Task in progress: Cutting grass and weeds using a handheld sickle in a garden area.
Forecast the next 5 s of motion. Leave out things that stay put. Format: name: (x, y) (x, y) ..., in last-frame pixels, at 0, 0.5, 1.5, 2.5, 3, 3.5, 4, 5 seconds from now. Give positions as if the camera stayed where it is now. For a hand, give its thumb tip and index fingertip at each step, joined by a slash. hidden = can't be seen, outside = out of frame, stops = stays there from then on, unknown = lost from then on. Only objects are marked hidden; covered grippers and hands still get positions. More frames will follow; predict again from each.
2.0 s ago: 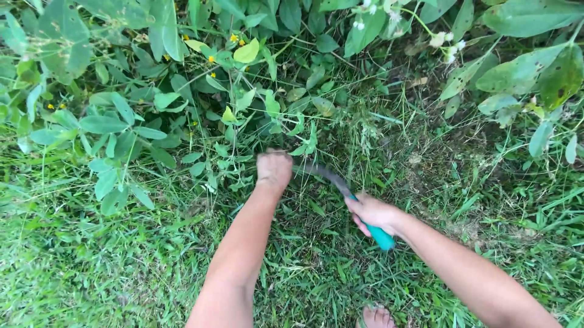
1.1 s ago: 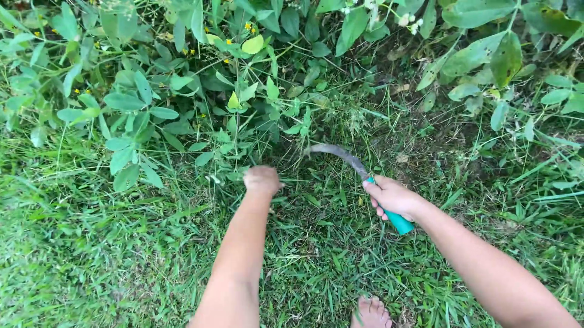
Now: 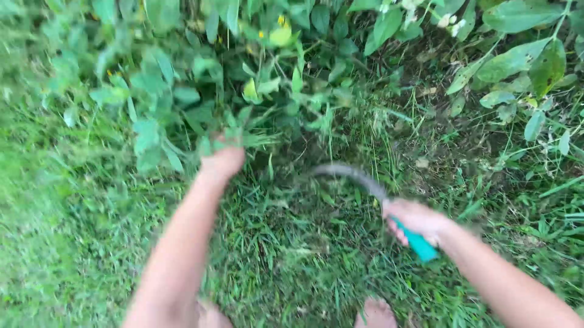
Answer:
sickle with teal handle: (380, 194) (393, 181) (344, 185) (326, 194) (309, 210) (346, 226) (343, 196) (290, 226)
bunch of cut grass: (235, 142) (265, 221) (211, 171) (221, 197) (232, 194) (198, 193) (116, 249) (203, 206)
left hand: (240, 149)/(240, 148) (276, 222)/(283, 215) (222, 176)/(215, 175) (248, 204)/(247, 198) (248, 195)/(246, 195) (207, 194)/(210, 193) (121, 247)/(131, 238) (216, 208)/(218, 205)
right hand: (380, 205)/(384, 217) (395, 196)/(396, 205) (347, 200)/(353, 208) (329, 207)/(336, 215) (312, 223)/(319, 231) (350, 229)/(356, 241) (345, 211)/(356, 220) (289, 241)/(292, 252)

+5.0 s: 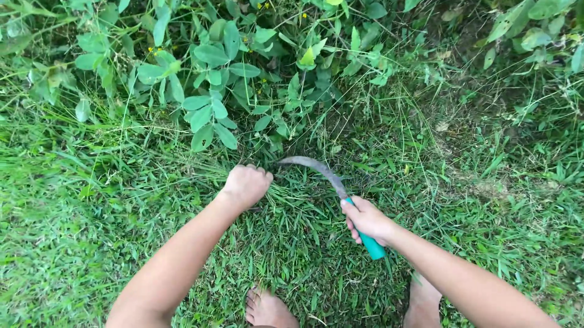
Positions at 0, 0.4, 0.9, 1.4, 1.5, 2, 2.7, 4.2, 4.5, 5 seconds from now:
sickle with teal handle: (339, 189) (333, 199) (332, 209) (389, 173) (386, 179) (357, 192) (374, 214) (350, 182) (349, 183) (329, 188)
bunch of cut grass: (246, 182) (253, 177) (255, 169) (236, 172) (266, 193) (273, 191) (235, 167) (182, 192) (245, 196) (229, 180)
left hand: (260, 183)/(261, 180) (266, 176)/(266, 173) (262, 169)/(261, 172) (247, 170)/(259, 165) (273, 190)/(281, 186) (284, 190)/(282, 186) (251, 155)/(251, 163) (190, 186)/(196, 183) (258, 197)/(270, 186) (244, 179)/(244, 178)
right hand: (342, 203)/(344, 213) (332, 210)/(338, 221) (333, 221)/(340, 234) (391, 188)/(393, 200) (388, 192)/(390, 204) (359, 205)/(362, 217) (377, 219)/(384, 229) (351, 197)/(357, 207) (348, 197)/(355, 206) (328, 201)/(335, 210)

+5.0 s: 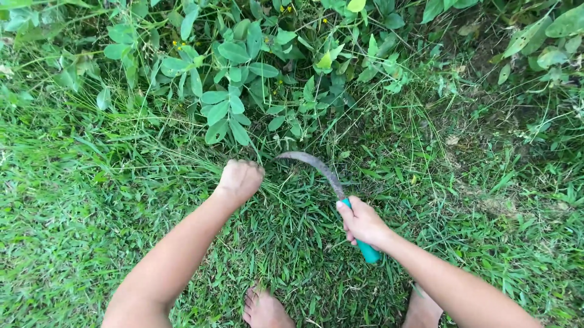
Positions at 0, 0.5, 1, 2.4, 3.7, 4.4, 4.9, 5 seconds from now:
sickle with teal handle: (339, 190) (316, 197) (309, 208) (371, 186) (358, 226) (399, 175) (345, 180) (335, 188)
bunch of cut grass: (239, 175) (244, 163) (246, 162) (258, 166) (231, 151) (287, 157) (277, 153) (275, 152)
left hand: (253, 175)/(253, 174) (255, 167)/(254, 165) (253, 165)/(251, 165) (270, 167)/(270, 166) (245, 136)/(241, 140) (294, 157)/(305, 154) (282, 150)/(283, 152) (280, 149)/(281, 150)
right hand: (337, 204)/(342, 213) (311, 210)/(316, 219) (310, 217)/(316, 228) (370, 200)/(375, 210) (360, 236)/(368, 249) (398, 189)/(400, 202) (344, 191)/(347, 203) (338, 198)/(341, 210)

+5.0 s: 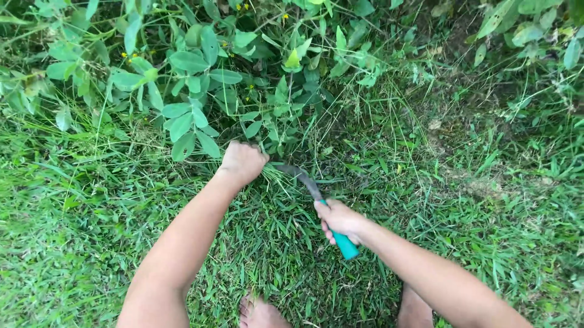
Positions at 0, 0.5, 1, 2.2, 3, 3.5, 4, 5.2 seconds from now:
sickle with teal handle: (316, 194) (382, 208) (546, 166) (468, 120) (440, 128) (478, 72) (458, 92) (478, 129)
bunch of cut grass: (251, 164) (216, 144) (327, 181) (333, 103) (340, 128) (385, 157) (377, 62) (359, 99)
left hand: (256, 160)/(258, 161) (224, 147)/(227, 144) (333, 177)/(336, 174) (355, 100)/(346, 105) (357, 129)/(350, 130) (394, 164)/(407, 147) (387, 58)/(396, 33) (364, 96)/(363, 89)
right hand: (319, 203)/(324, 215) (383, 218)/(391, 229) (539, 182)/(544, 196) (469, 129)/(474, 134) (446, 136)/(450, 143) (474, 84)/(483, 90) (459, 102)/(467, 107) (476, 139)/(486, 142)

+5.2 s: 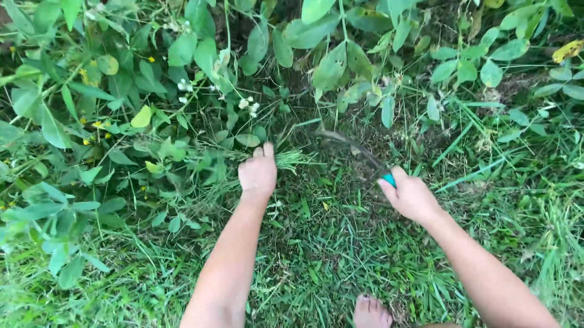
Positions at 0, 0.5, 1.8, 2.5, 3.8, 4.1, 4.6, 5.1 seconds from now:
sickle with teal handle: (381, 169) (346, 168) (228, 194) (247, 227) outside outside outside (382, 185)
bunch of cut grass: (260, 166) (263, 168) (217, 272) (147, 248) outside outside outside outside
left hand: (264, 162)/(263, 155) (268, 167)/(269, 163) (224, 277)/(221, 260) (134, 238)/(143, 235) (231, 239)/(235, 210) (239, 225)/(242, 200) (255, 228)/(255, 203) (277, 240)/(271, 213)
right hand: (379, 183)/(393, 181) (349, 173)/(361, 162) (214, 260)/(224, 234) (232, 281)/(231, 232) outside outside outside (386, 203)/(402, 190)

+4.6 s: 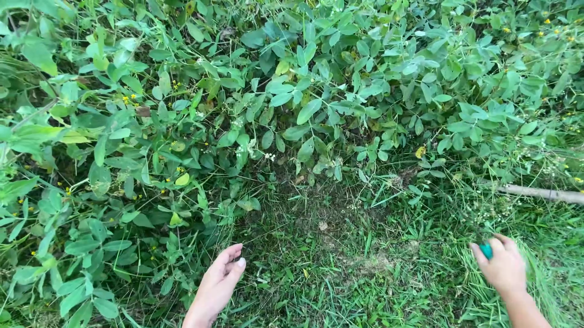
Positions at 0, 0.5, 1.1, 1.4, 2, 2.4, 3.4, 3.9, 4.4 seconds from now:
sickle with teal handle: (484, 245) (332, 229) (308, 202) (308, 191) (323, 189) (298, 179) (315, 192) (327, 187) (319, 193)
bunch of leafy weeds: hidden hidden (234, 164) (234, 164) (234, 164) (237, 174) (220, 281) hidden hidden
left hand: (243, 261)/(240, 246) (259, 273)/(252, 255) (283, 303)/(275, 285) (280, 262)/(276, 254) (254, 186)/(253, 172) (253, 194)/(251, 190) (237, 303)/(235, 300) (260, 190)/(260, 182) (242, 183)/(239, 181)
right hand: (471, 246)/(487, 242) (336, 241)/(345, 231) (312, 218)/(319, 213) (310, 206)/(317, 200) (323, 199)/(327, 191) (300, 186)/(305, 183) (318, 206)/(325, 202) (327, 195)/(332, 189) (319, 200)/(324, 194)

